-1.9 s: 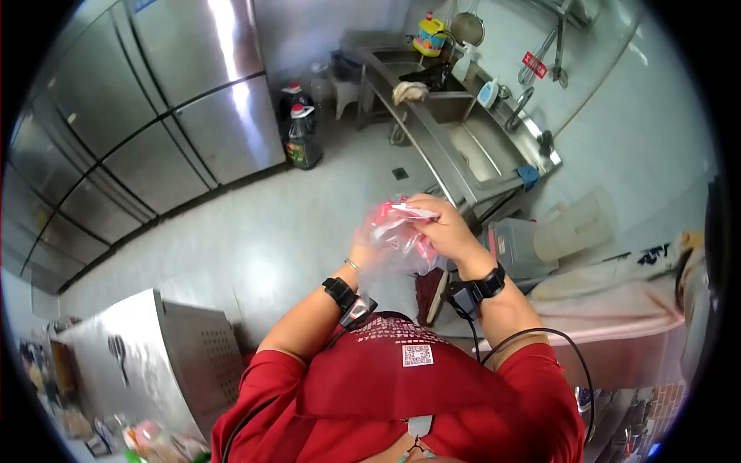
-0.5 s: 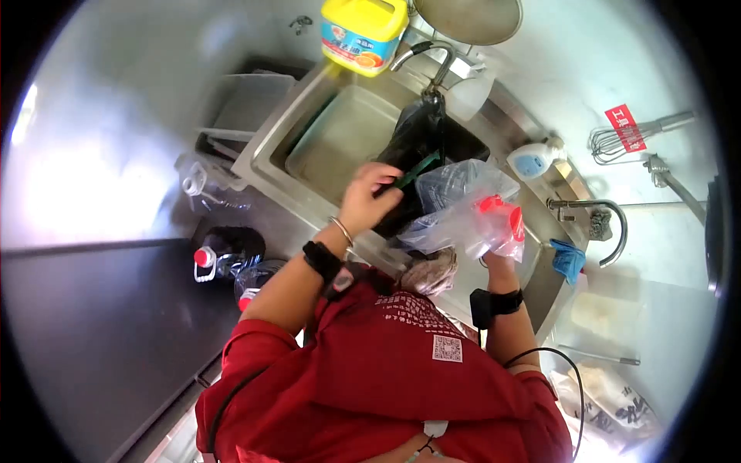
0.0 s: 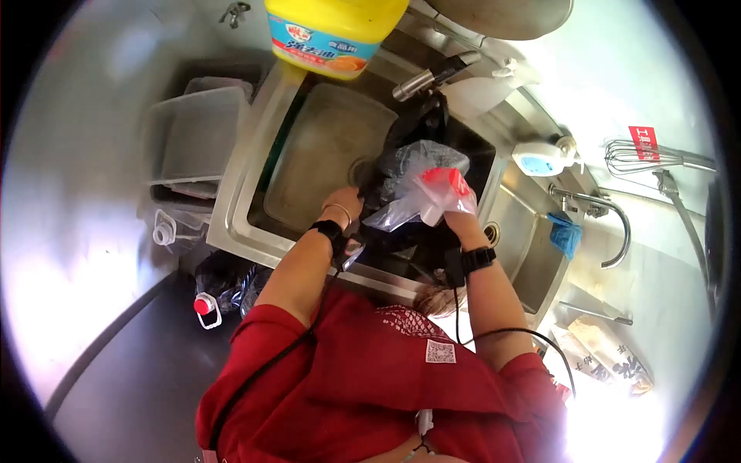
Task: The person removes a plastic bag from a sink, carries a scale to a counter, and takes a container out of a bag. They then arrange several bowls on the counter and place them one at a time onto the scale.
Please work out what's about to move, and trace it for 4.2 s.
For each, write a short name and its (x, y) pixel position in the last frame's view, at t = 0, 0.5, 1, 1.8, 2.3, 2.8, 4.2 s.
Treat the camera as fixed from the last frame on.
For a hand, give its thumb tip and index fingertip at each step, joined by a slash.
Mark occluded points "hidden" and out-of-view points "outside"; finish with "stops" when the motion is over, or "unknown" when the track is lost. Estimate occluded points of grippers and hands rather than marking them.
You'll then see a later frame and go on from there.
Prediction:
crumpled clear and red plastic bags: (424, 191) (405, 185) (413, 172) (402, 192) (451, 223) hidden hidden
black trash bag: (403, 203) (416, 193) (425, 185) (424, 195) (451, 214) (440, 191) hidden
left hand: (362, 200)/(354, 195) (364, 207)/(360, 213) (369, 221)/(360, 228) (369, 223)/(356, 227) (418, 242)/(424, 226) (443, 236)/(444, 227) (470, 420)/(472, 419)
right hand: (436, 193)/(434, 179) (416, 186)/(416, 177) (417, 184)/(423, 190) (397, 206)/(409, 194) (475, 257)/(478, 247) (488, 382)/(491, 378) (371, 422)/(367, 419)

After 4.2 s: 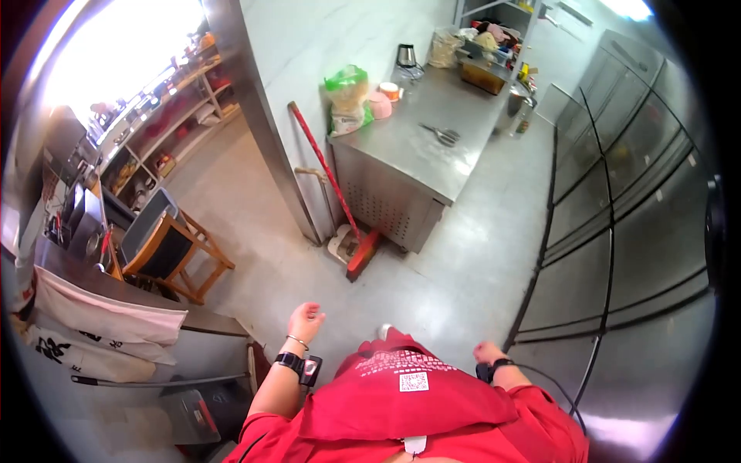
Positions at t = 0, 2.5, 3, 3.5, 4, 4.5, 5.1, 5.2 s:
blue and white digital scale: hidden (157, 105) (157, 105) (157, 105) (157, 104) (149, 116) (148, 154) (151, 157)
left hand: (323, 317)/(317, 310) (109, 85)/(103, 78) (121, 74)/(115, 69) (124, 65)/(116, 65) (116, 93)/(111, 102) (126, 97)/(125, 106) (172, 108)/(172, 112) (179, 113)/(178, 116)
right hand: (473, 352)/(474, 353) (209, 117)/(212, 119) (182, 118)/(184, 120) (166, 108)/(168, 109) (164, 105)/(165, 106) (157, 114)/(157, 115) (146, 149)/(147, 154) (146, 154)/(149, 159)

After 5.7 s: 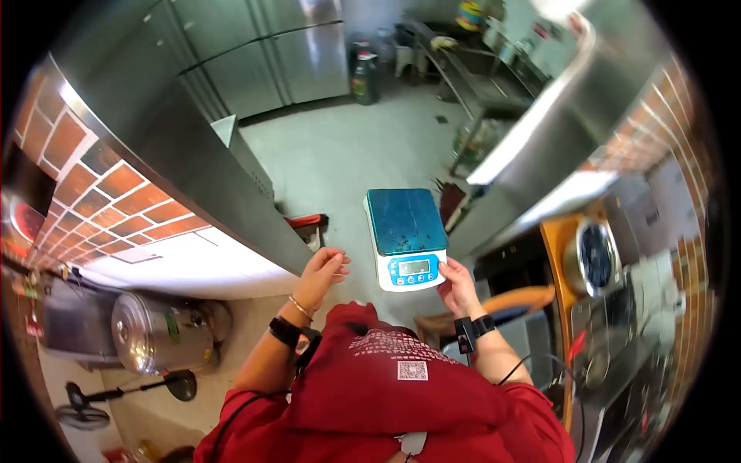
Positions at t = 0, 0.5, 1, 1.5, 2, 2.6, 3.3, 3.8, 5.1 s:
blue and white digital scale: (406, 236) (359, 122) (292, 85) (227, 113) (204, 138) (200, 141) (201, 142) (199, 142) (194, 149)
metal scissors: hidden (176, 163) (176, 163) (176, 163) (176, 163) (176, 163) (176, 166) (157, 168) (161, 170)
left hand: (337, 255)/(343, 254) (308, 123)/(322, 125) (254, 105)/(266, 103) (217, 136)/(222, 137) (202, 149)/(207, 154) (198, 150)/(204, 159) (204, 142)/(211, 152) (203, 136)/(207, 146) (132, 158)/(130, 160)
right hand: (442, 264)/(433, 257) (392, 126)/(386, 128) (315, 73)/(311, 79) (231, 96)/(230, 104) (204, 128)/(204, 134) (194, 130)/(194, 134) (179, 153)/(174, 157) (162, 152)/(158, 157) (132, 143)/(131, 147)

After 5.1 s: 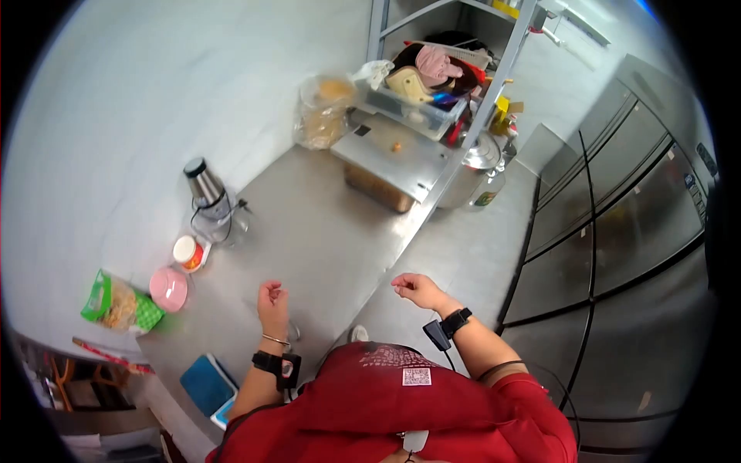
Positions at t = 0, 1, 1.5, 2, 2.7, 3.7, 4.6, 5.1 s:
clear plastic bowl sleeve: (323, 112) (323, 112) (323, 112) (323, 112) (314, 93) (293, 121) (297, 158) (297, 158)
stack of tan paper bowls: (332, 96) (332, 96) (330, 95) (329, 98) (311, 78) (288, 111) (309, 202) (308, 337)
single tan paper bowl: hidden hidden hidden hidden hidden hidden (299, 144) (291, 328)
left hand: (284, 292)/(278, 286) (303, 273)/(301, 274) (316, 266)/(315, 267) (319, 268)/(317, 269) (309, 226)/(306, 226) (290, 161)/(294, 169) (283, 226)/(280, 218) (310, 357)/(300, 355)
right hand: (397, 290)/(395, 285) (327, 101)/(326, 99) (326, 106)/(326, 106) (327, 109)/(326, 108) (309, 93)/(307, 85) (308, 98)/(294, 90) (360, 169)/(345, 157) (341, 327)/(334, 327)

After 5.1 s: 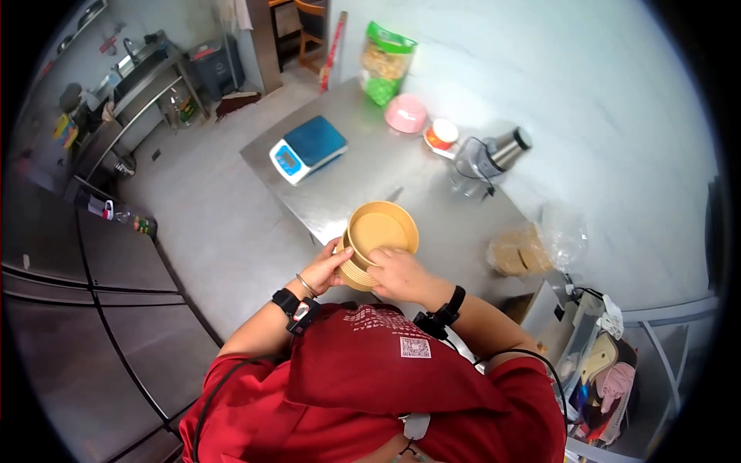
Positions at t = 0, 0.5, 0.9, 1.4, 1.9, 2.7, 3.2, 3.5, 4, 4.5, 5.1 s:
stack of tan paper bowls: (370, 249) (300, 205) (360, 165) (393, 143) (387, 146) stops
single tan paper bowl: (383, 233) (329, 194) (387, 162) (412, 149) (413, 146) (346, 151) (333, 145) (339, 164) (334, 209) (330, 197) (328, 199)
left hand: (351, 248)/(350, 239) (250, 213)/(261, 213) (216, 208)/(223, 211) (227, 154)/(230, 158) (247, 129)/(250, 134) (232, 128)/(234, 132) (247, 133)/(251, 134) (270, 149)/(278, 139) (278, 154)/(285, 139) (277, 153)/(284, 140) (256, 144)/(261, 138)
right hand: (379, 283)/(381, 277) (299, 230)/(303, 219) (349, 180)/(354, 173) (370, 150)/(378, 145) (387, 143)/(387, 125) (307, 151)/(308, 144) (300, 146)/(301, 141) (303, 163)/(304, 157) (303, 206)/(306, 200) (294, 191)/(302, 177) (265, 183)/(284, 164)

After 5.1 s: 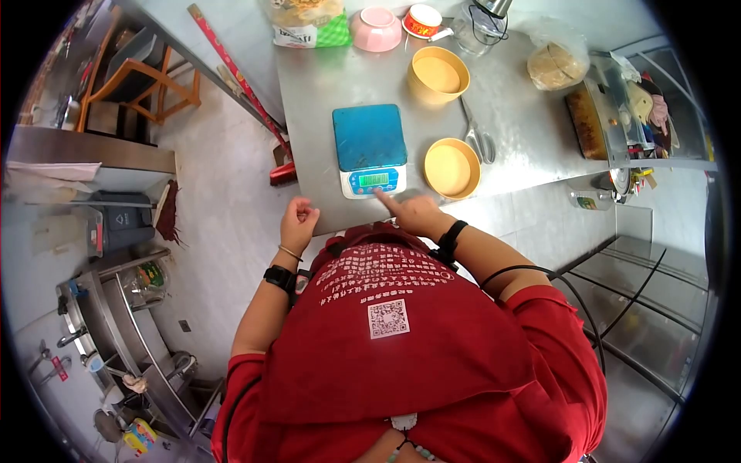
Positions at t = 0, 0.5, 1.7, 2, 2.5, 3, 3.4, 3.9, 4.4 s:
stack of tan paper bowls: (438, 76) (438, 76) (438, 76) (438, 76) (442, 71) (414, 81) (347, 124) (336, 141) (340, 142)
left hand: (318, 211)/(309, 202) (308, 220)/(304, 215) (287, 223)/(285, 221) (329, 185)/(323, 177) (342, 179)/(333, 172) (320, 179)/(303, 167) (359, 147)/(300, 108) (337, 163)/(285, 129) (338, 165)/(290, 130)
right hand: (393, 225)/(380, 191) (425, 241)/(416, 218) (470, 183)/(475, 182) (469, 175)/(474, 169) (446, 104)/(446, 85) (426, 107)/(426, 93) (379, 165)/(376, 144) (362, 190)/(359, 169) (363, 194)/(362, 172)

